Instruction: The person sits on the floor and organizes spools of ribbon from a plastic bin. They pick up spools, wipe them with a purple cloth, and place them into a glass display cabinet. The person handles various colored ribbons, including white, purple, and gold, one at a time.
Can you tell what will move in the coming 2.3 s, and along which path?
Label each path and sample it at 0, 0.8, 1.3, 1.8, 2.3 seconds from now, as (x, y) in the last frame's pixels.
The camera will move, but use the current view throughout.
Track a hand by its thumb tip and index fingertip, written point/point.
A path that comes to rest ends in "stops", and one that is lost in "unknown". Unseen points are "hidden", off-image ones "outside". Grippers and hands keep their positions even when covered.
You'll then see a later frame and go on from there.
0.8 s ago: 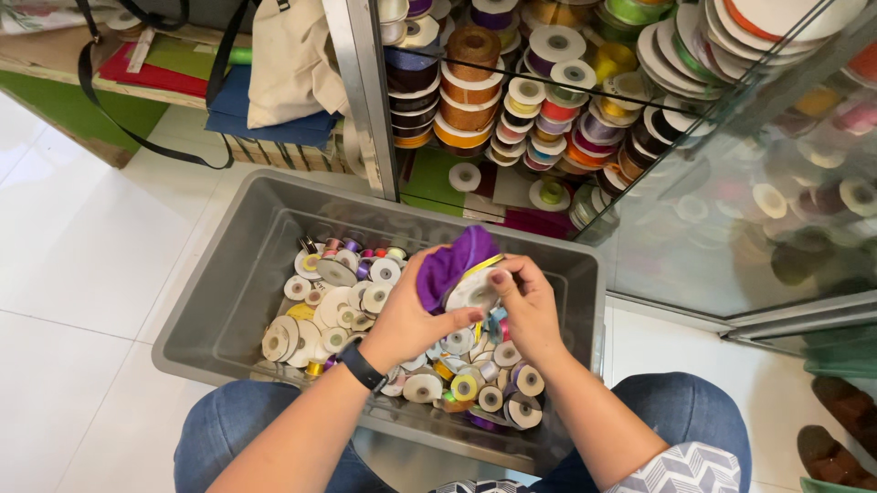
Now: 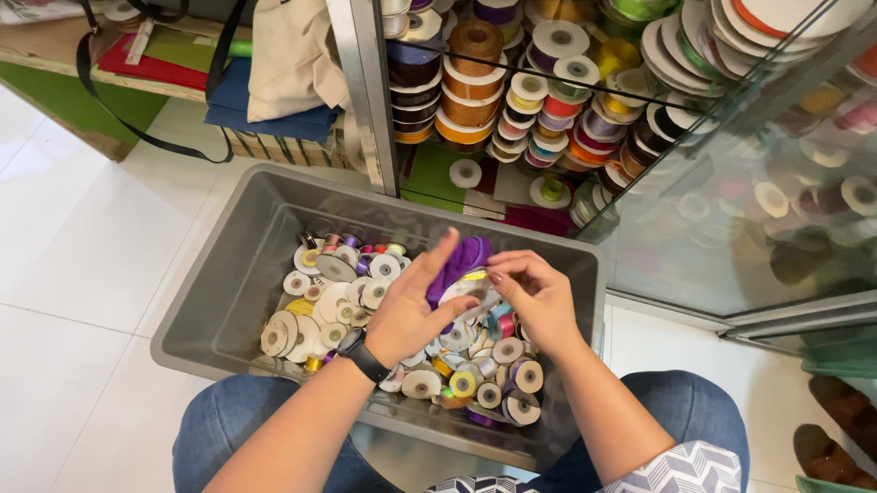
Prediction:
purple cloth: (459, 264) (456, 271) (432, 255) (426, 250) (415, 245)
white spool of yellow ribbon: (469, 293) (473, 300) (461, 285) (459, 274) (453, 264)
left hand: (477, 308)/(458, 235) (476, 320)/(458, 266) (463, 297)/(430, 250) (460, 287)/(420, 247) (452, 276)/(412, 246)
right hand: (491, 281)/(493, 274) (494, 284)/(495, 284) (496, 280)/(497, 270) (499, 283)/(521, 236) (496, 286)/(526, 233)

